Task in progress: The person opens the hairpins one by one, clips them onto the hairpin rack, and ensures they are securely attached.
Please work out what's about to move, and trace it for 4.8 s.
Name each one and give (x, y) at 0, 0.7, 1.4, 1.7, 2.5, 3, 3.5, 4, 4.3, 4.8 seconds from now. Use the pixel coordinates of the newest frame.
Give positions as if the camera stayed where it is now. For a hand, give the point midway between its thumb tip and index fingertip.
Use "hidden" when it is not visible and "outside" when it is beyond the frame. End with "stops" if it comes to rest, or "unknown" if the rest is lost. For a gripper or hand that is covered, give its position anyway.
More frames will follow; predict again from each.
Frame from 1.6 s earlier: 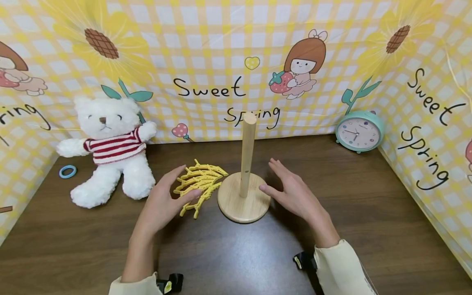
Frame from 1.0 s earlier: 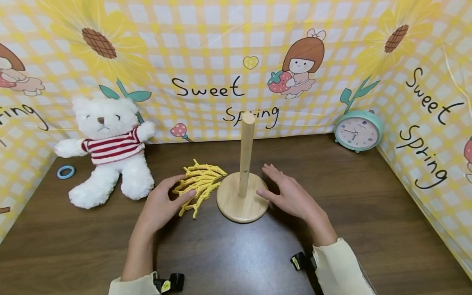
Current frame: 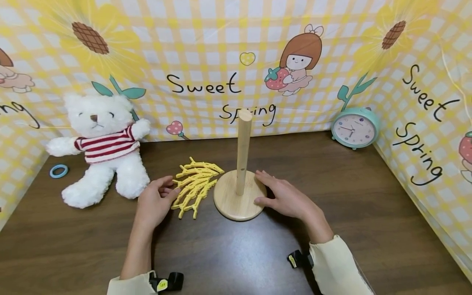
yellow alligator hair clip: (194, 178) (194, 176) (187, 165) (190, 162) (197, 159) (201, 158) (216, 160) (229, 160) (237, 163) (235, 165)
left hand: (169, 183) (172, 183) (164, 171) (166, 167) (174, 166) (178, 170) (196, 169) (210, 165) (219, 168) (213, 170)

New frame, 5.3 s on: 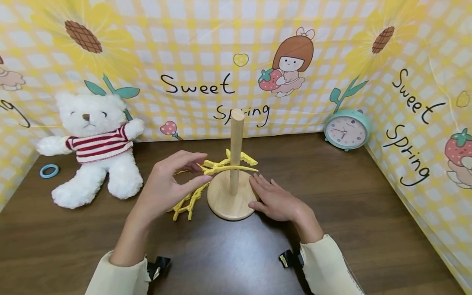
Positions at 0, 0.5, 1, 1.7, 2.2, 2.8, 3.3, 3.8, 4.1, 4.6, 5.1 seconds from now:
yellow alligator hair clip: (185, 187) (185, 187) (185, 187) (185, 187) (185, 187) (185, 185) (186, 183) (190, 173) (191, 167) (191, 153) (193, 143)
left hand: (203, 170) (187, 172) (177, 179) (177, 189) (176, 192) (170, 189) (171, 189) (168, 179) (168, 172) (167, 161) (166, 152)

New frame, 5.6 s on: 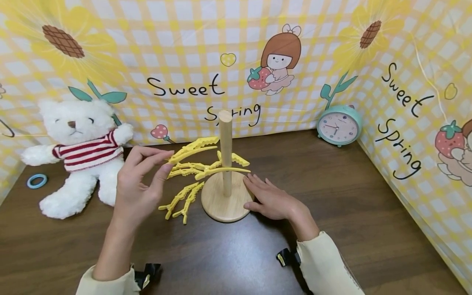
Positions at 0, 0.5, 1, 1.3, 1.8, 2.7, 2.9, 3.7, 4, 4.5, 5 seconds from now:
yellow alligator hair clip: (193, 148) (202, 158) (218, 160) (222, 161) stops
left hand: (166, 159) (177, 165) (193, 165) (199, 165) (201, 167) (192, 167) (184, 165) (168, 165) (168, 168) (166, 172) (162, 173)

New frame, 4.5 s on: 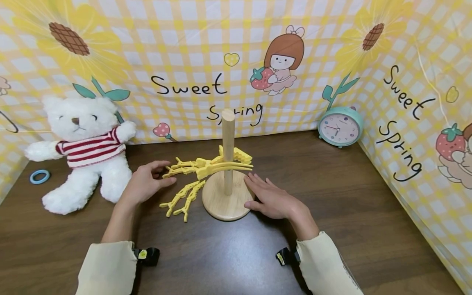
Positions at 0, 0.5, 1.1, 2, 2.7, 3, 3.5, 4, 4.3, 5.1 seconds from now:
yellow alligator hair clip: (184, 170) (184, 170) (186, 168) (185, 154) (188, 142) (189, 139) (196, 143) (217, 153) (223, 156) (223, 158)
left hand: (167, 171) (164, 171) (166, 169) (166, 157) (158, 147) (159, 145) (167, 149) (190, 157) (199, 157) (199, 162)

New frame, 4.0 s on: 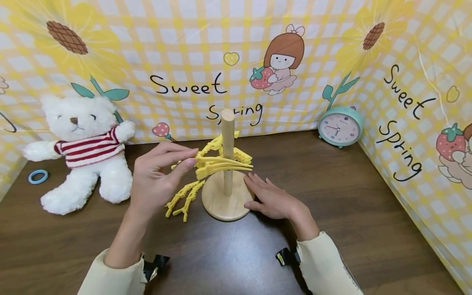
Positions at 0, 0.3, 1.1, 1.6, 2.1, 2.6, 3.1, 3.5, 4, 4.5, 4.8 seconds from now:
left hand: (189, 157) (199, 157) (199, 162) (186, 161) (170, 155) (175, 156) (170, 156) (173, 161) stops

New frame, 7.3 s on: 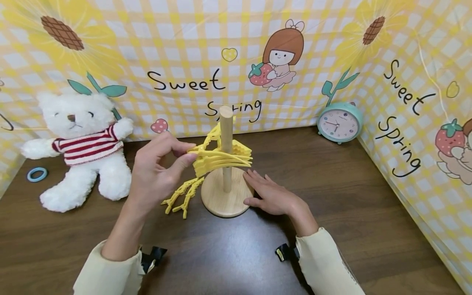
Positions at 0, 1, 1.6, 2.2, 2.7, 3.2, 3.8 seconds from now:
left hand: (189, 154) (193, 154) (192, 157) (171, 160) (161, 173) (169, 193) (171, 199)

